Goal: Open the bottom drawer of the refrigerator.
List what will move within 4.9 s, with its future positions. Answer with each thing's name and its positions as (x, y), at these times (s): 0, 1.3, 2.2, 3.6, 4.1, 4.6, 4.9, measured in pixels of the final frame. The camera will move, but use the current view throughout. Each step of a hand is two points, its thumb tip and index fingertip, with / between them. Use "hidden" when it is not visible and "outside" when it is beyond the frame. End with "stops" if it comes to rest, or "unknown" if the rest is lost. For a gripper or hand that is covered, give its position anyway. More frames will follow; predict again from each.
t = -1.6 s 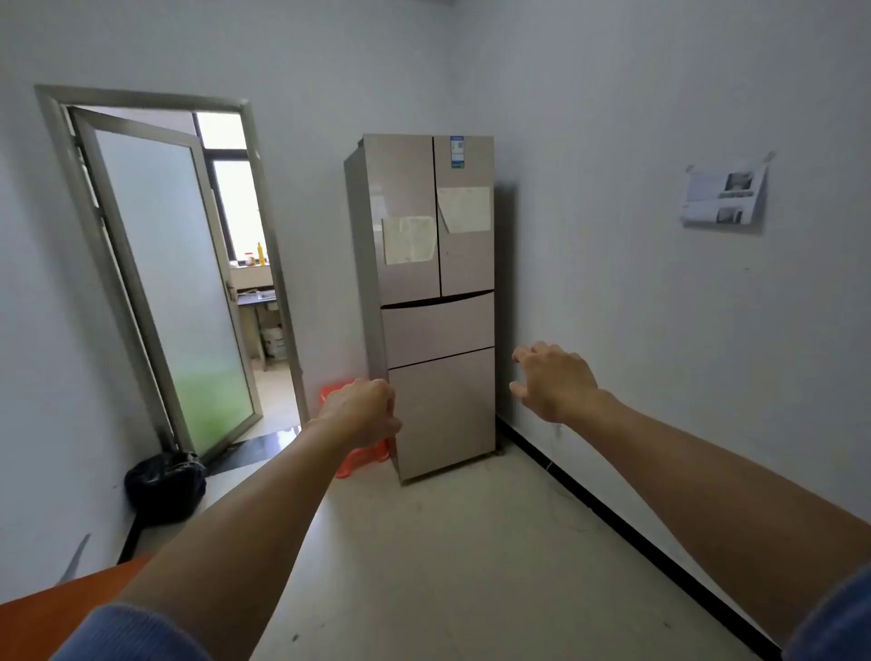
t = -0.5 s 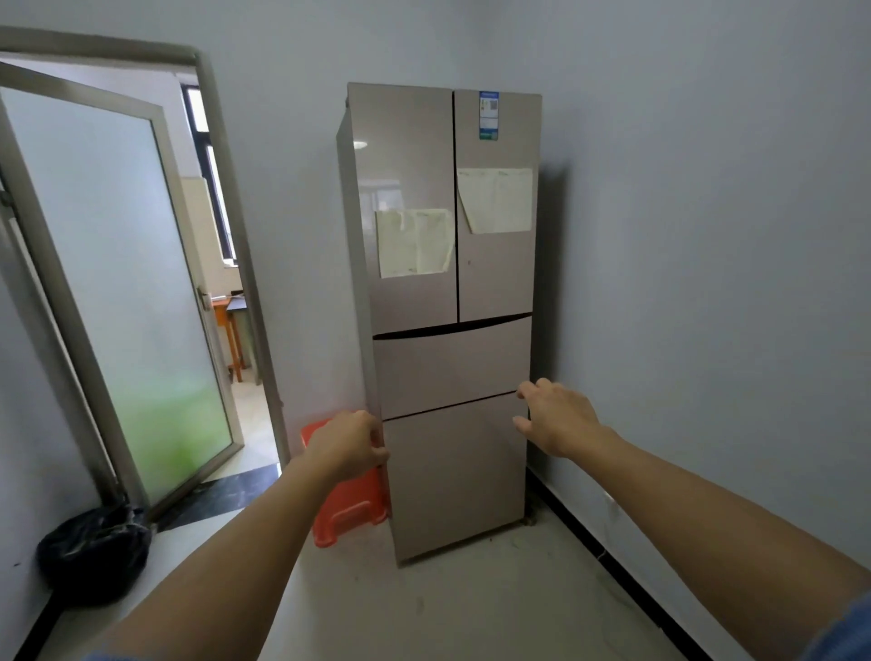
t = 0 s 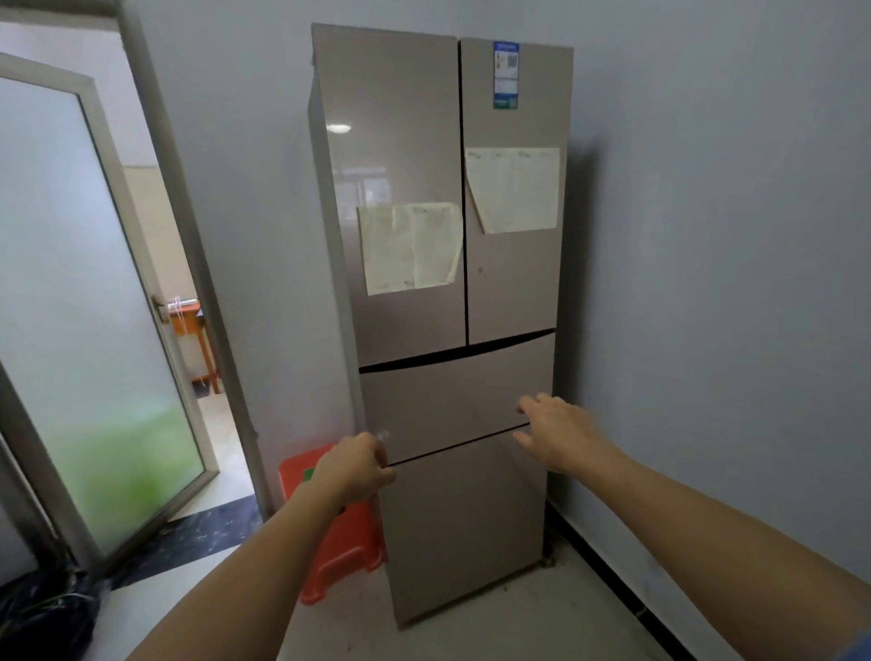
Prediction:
middle refrigerator door: (460, 398) (468, 408) (512, 434) (615, 438) (630, 437) (609, 414) (609, 414)
left hand: (397, 470)/(385, 470) (363, 352)/(363, 366) (445, 393)/(440, 416) (664, 375)/(657, 356) (612, 374)/(606, 369) (462, 410)/(463, 415) (428, 398)/(431, 405)
right hand: (512, 428)/(519, 407) (422, 368)/(431, 365) (511, 392)/(525, 407) (723, 384)/(726, 371) (675, 369)/(676, 358) (528, 387)/(531, 386) (500, 373)/(500, 382)

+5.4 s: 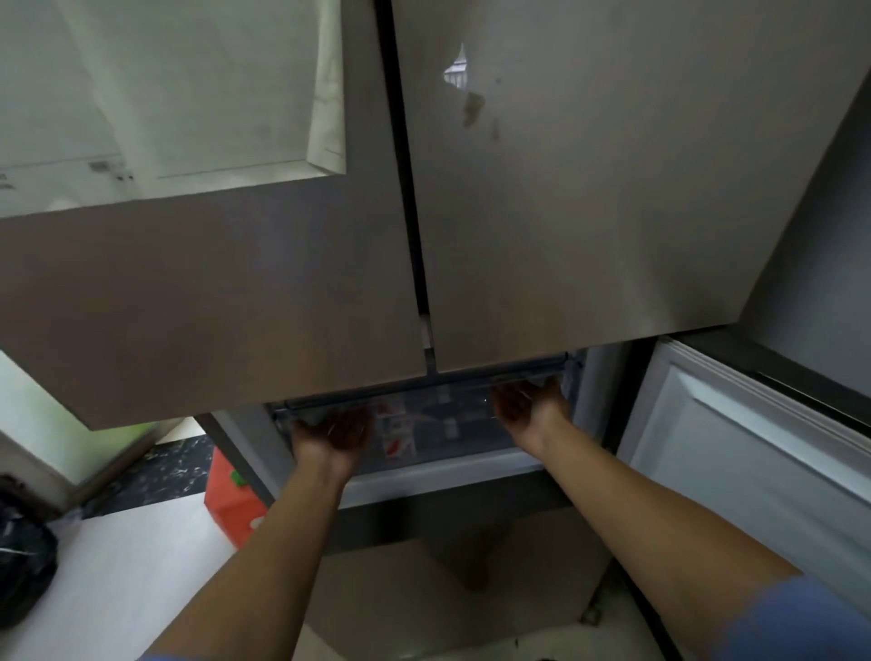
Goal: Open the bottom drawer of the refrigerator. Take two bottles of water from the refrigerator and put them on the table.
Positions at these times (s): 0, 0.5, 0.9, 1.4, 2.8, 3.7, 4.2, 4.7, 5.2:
clear plastic refrigerator drawer: (429, 423) (443, 458) (453, 518) (462, 544) (448, 542) stops
water bottle with red label: hidden (366, 459) (366, 459) (366, 459) (395, 470) (356, 468) outside hidden hidden
water bottle with red label: hidden hidden (361, 640) (361, 640) (498, 492) (525, 507) outside hidden hidden
left hand: (308, 411)/(345, 404) (280, 464)/(338, 474) (291, 593)/(350, 586) (287, 640)/(355, 629) (387, 469)/(381, 478) (450, 481)/(450, 440) (188, 521)/(130, 551) unknown
right hand: (542, 373)/(508, 377) (572, 416)/(533, 433) (628, 508)/(566, 513) (657, 563)/(596, 581) (557, 444)/(566, 466) (580, 447)/(606, 474) (476, 427)/(511, 421) unknown

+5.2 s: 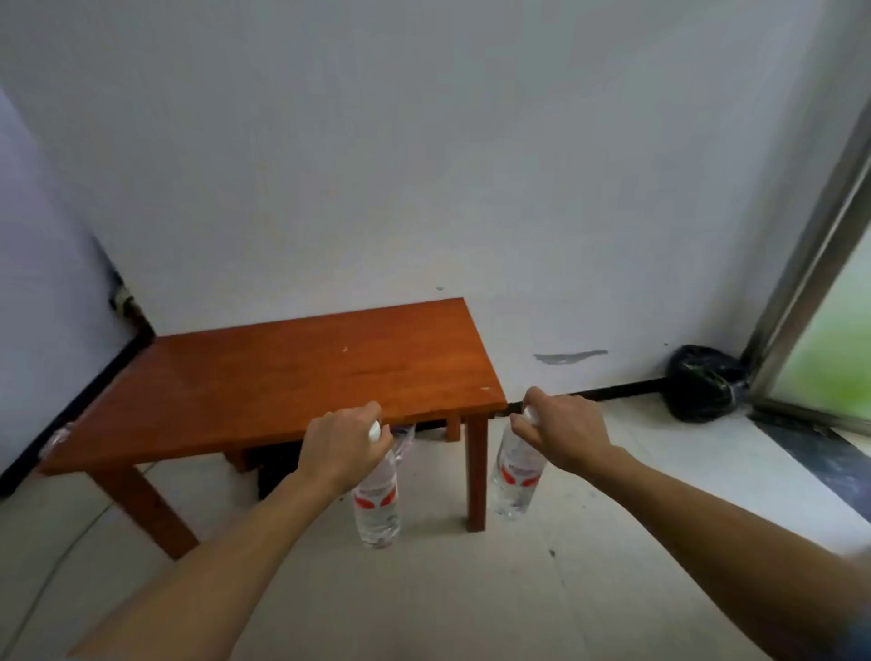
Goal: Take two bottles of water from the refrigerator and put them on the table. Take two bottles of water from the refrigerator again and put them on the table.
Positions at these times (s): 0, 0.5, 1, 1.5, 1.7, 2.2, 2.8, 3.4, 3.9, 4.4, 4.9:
water bottle with red label: (376, 495) (212, 424) (109, 407) (101, 346) (117, 329) (133, 306) (124, 301) (101, 295) hidden hidden hidden
water bottle with red label: (519, 470) (305, 378) (193, 359) (157, 314) (161, 301) (150, 291) (142, 291) (128, 291) hidden hidden hidden
left hand: (388, 424)/(370, 434) (204, 384)/(190, 394) (103, 371)/(92, 377) (105, 324)/(97, 327) (121, 315)/(114, 317) (143, 302)/(145, 300) (145, 299)/(147, 292) (223, 286)/(228, 285) (339, 341)/(342, 342) (562, 409)/(566, 408) outside
right hand: (505, 414)/(530, 411) (295, 355)/(314, 351) (188, 341)/(206, 336) (167, 305)/(184, 304) (172, 298)/(188, 296) (167, 295)/(178, 293) (172, 307)/(182, 292) (254, 303)/(270, 292) (361, 383)/(388, 373) (600, 512)/(651, 521) outside

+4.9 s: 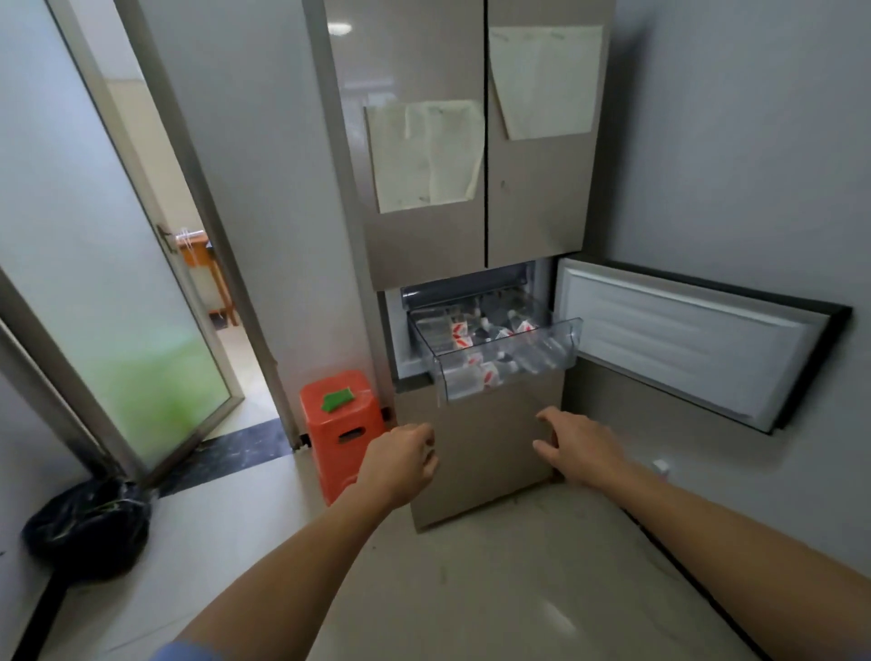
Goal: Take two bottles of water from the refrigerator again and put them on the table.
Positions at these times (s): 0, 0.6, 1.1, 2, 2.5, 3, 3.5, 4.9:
water bottle with red label: (456, 343) (456, 343) (454, 331) (444, 327) (457, 308) (435, 322) (397, 605) hidden
water bottle with red label: (524, 327) (524, 327) (521, 315) (529, 329) (538, 306) (494, 310) (422, 477) hidden
left hand: (435, 450)/(431, 447) (449, 331)/(446, 332) (472, 318)/(469, 315) (481, 323)/(482, 308) (468, 295)/(459, 290) (431, 285)/(417, 287) (355, 542)/(337, 581) unknown
right hand: (532, 436)/(536, 411) (509, 325)/(511, 312) (519, 308)/(525, 305) (513, 315)/(522, 307) (529, 284)/(540, 280) (482, 276)/(494, 271) (391, 445)/(389, 432) unknown

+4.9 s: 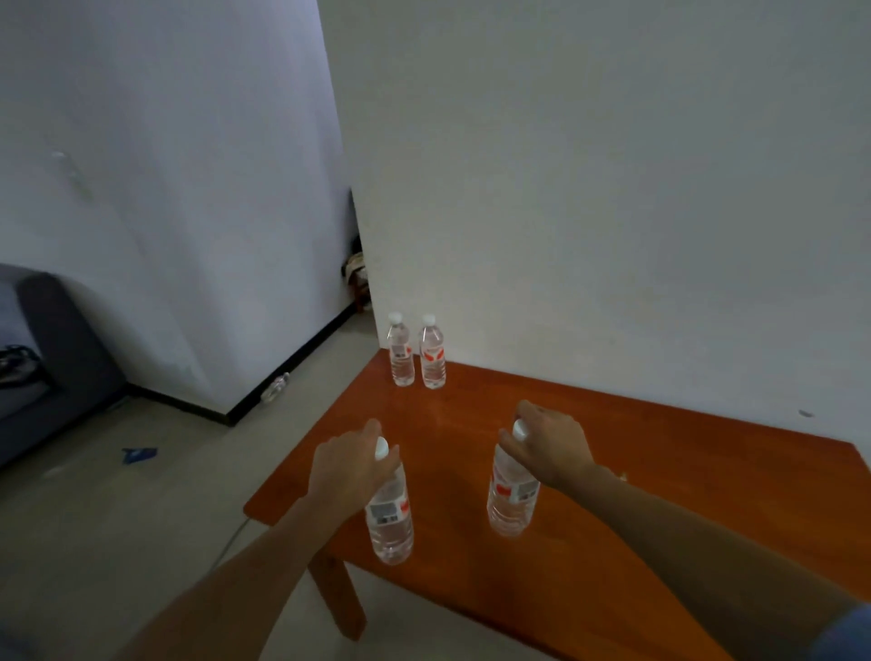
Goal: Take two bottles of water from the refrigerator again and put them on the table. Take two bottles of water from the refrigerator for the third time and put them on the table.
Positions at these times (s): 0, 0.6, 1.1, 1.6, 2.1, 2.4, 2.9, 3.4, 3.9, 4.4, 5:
water bottle with red label: (388, 511) (397, 391) (415, 388) (415, 381) (412, 367) stops
water bottle with red label: (513, 487) (488, 400) (470, 395) (474, 386) (465, 374) stops
left hand: (400, 443)/(381, 443) (399, 340)/(394, 331) (418, 339)/(414, 334) (413, 328)/(414, 321) (503, 364)/(508, 358) (662, 545)/(667, 537) unknown
right hand: (500, 427)/(519, 429) (460, 338)/(475, 339) (450, 340)/(462, 338) (456, 346)/(473, 334) (552, 423)/(586, 410) outside unknown

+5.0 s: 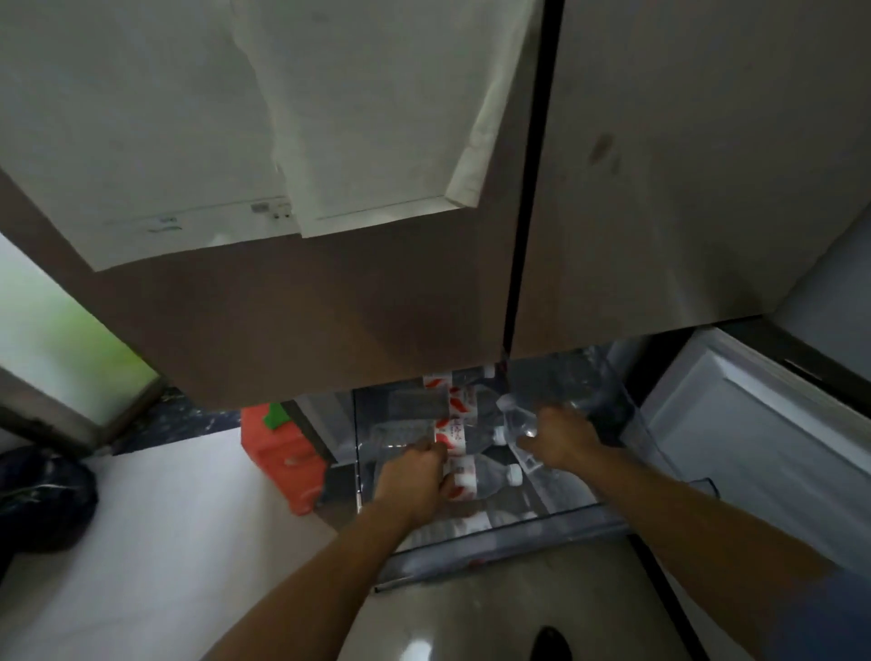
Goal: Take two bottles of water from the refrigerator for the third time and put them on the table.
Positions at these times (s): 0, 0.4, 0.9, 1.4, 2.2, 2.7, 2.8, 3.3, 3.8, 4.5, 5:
water bottle with red label: (456, 478) (440, 482) (430, 483) (438, 459) outside hidden hidden hidden hidden hidden hidden
water bottle with red label: (538, 457) (544, 457) (605, 454) (598, 472) outside hidden hidden hidden hidden hidden hidden
left hand: (454, 472)/(448, 449) (472, 482)/(466, 450) (500, 480)/(510, 457) (494, 444)/(492, 413) outside unknown
right hand: (516, 436)/(534, 423) (512, 438)/(528, 411) (586, 426)/(611, 413) (580, 433)/(605, 431) (466, 573)/(504, 556) unknown

